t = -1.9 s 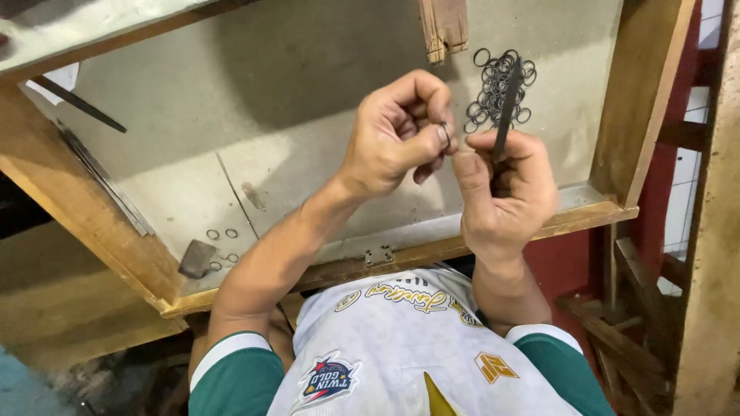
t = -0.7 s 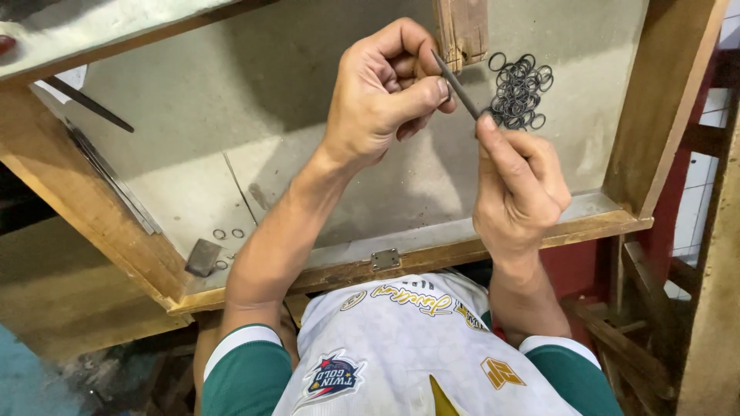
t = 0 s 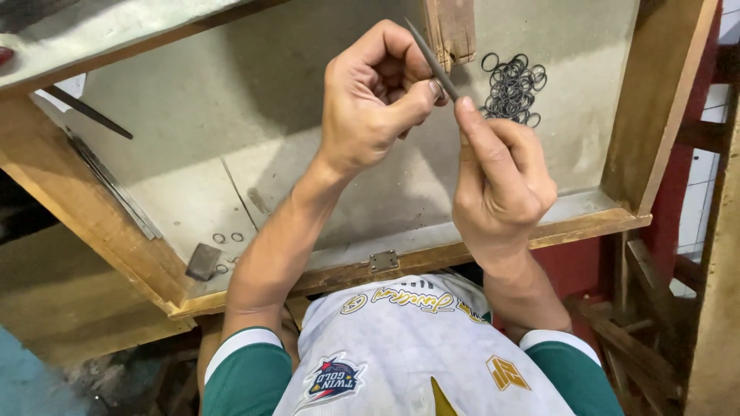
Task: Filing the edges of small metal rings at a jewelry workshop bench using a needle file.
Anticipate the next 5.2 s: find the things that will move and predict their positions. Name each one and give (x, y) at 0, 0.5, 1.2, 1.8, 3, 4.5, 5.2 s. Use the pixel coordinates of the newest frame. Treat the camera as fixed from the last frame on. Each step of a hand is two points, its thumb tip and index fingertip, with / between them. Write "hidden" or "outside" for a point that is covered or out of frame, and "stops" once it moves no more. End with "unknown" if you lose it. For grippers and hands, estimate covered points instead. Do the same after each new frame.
dark metal needle file: (439, 72) (445, 88) (445, 81) (436, 71) (468, 60) (521, 73) (471, 98)
small metal ring: (441, 89) (435, 93) (437, 90) (436, 90) (443, 102) (464, 116) (440, 104)
left hand: (437, 86)/(414, 80) (432, 87)/(417, 78) (439, 85)/(419, 81) (437, 84)/(423, 80) (444, 95)/(424, 89) (453, 113)/(459, 99) (437, 102)/(425, 98)
right hand: (475, 122)/(468, 106) (482, 132)/(472, 118) (474, 125)/(475, 112) (469, 117)/(469, 105) (477, 111)/(489, 79) (490, 123)/(476, 123) (443, 113)/(454, 118)

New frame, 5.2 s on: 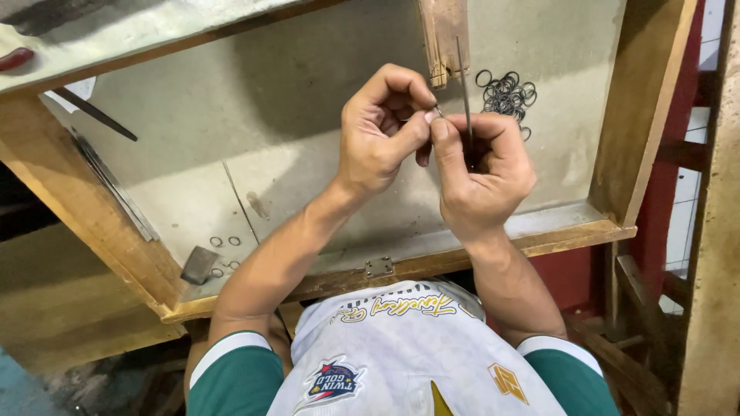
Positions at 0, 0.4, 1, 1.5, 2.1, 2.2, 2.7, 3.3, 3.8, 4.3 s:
dark metal needle file: (467, 109) (462, 106) (448, 110) (471, 114) (451, 110) (448, 105) (443, 97) (433, 78) (449, 106) (433, 75)
left hand: (435, 111)/(424, 108) (433, 113)/(421, 109) (430, 112)/(421, 108) (438, 97)/(415, 88) (429, 100)/(416, 88) (430, 101)/(418, 86) (432, 100)/(419, 91) (431, 102)/(416, 94) stops
right hand: (441, 122)/(451, 128) (439, 123)/(450, 129) (432, 122)/(446, 127) (480, 149)/(489, 128) (472, 142)/(473, 131) (473, 139)/(473, 129) (468, 133)/(469, 123) (461, 122)/(461, 108) (472, 145)/(472, 135) (459, 122)/(460, 107)

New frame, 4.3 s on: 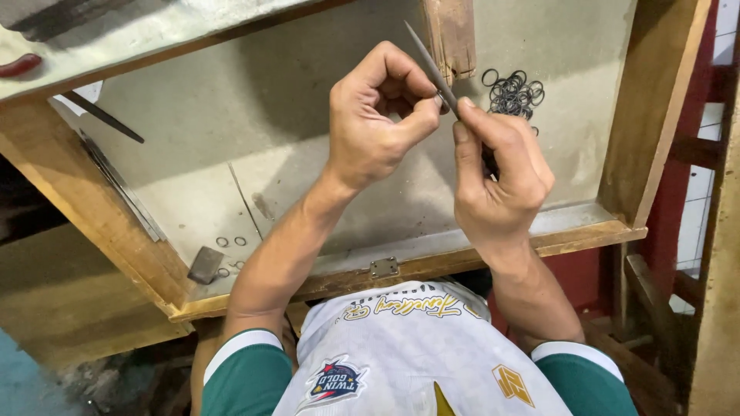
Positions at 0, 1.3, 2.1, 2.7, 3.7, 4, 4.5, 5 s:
dark metal needle file: (437, 75) (448, 95) (438, 85) (427, 74) (433, 69) (434, 79) (448, 92) (463, 102)
right hand: (464, 123)/(465, 108) (478, 134)/(475, 122) (470, 118)/(469, 110) (462, 109)/(463, 104) (468, 110)/(465, 106) (465, 121)/(465, 116) (475, 127)/(475, 121) (490, 135)/(488, 128)

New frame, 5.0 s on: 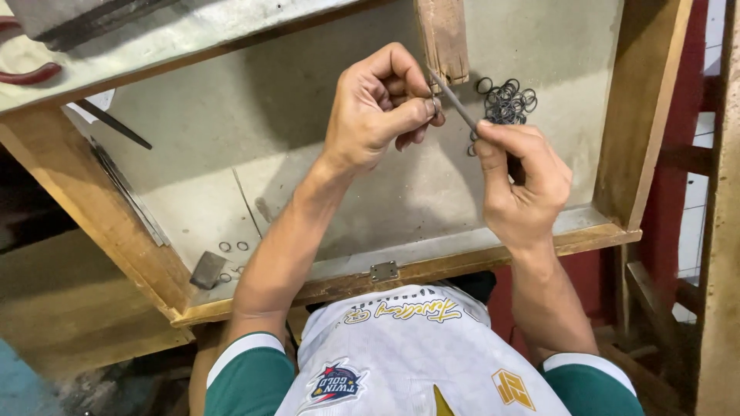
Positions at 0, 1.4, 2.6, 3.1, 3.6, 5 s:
dark metal needle file: (459, 107) (571, 110) (514, 117) (497, 114) (482, 93) (466, 107)
small metal ring: (435, 106) hidden (367, 241) stops
small metal ring: hidden hidden (481, 163) (458, 138) (445, 125) (434, 107)
left hand: (433, 106)/(419, 95) (379, 236)/(387, 227) (478, 167)/(488, 131) (451, 135)/(457, 121) (440, 126)/(431, 115) (439, 104)/(420, 95)
right hand: (485, 138)/(483, 132) (567, 138)/(574, 126) (487, 167)/(484, 154) (459, 145)/(469, 145) (443, 133)/(458, 138) (487, 143)/(491, 132)

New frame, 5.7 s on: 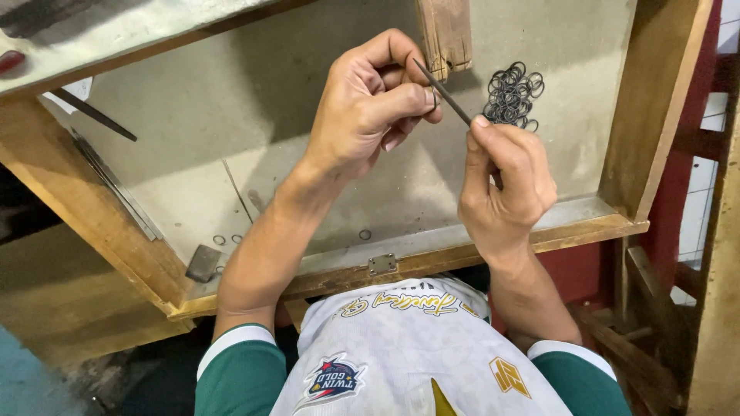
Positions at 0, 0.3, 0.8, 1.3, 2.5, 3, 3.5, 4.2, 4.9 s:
dark metal needle file: (449, 98) (449, 100) (447, 97) (446, 97) (444, 61) (442, 60) (458, 108) (472, 85) (457, 80)
right hand: (475, 133)/(480, 127) (475, 140)/(477, 133) (476, 134)/(480, 125) (475, 135)/(477, 125) (473, 108)/(476, 97) (468, 111)/(472, 98) (482, 141)/(487, 131) (500, 122)/(500, 116) (482, 119)/(480, 110)

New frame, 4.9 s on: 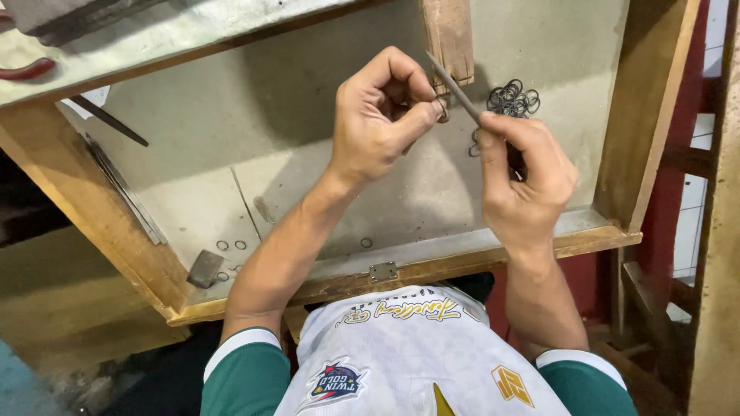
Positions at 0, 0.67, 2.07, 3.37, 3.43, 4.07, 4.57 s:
dark metal needle file: (459, 94) (458, 101) (438, 81) (438, 91) (441, 95) (434, 73) (437, 90)
right hand: (482, 129)/(480, 122) (482, 132)/(482, 126) (467, 119)/(466, 112) (470, 130)/(470, 122) (468, 131)/(469, 125) (466, 116)/(464, 111) (469, 128)/(468, 123)

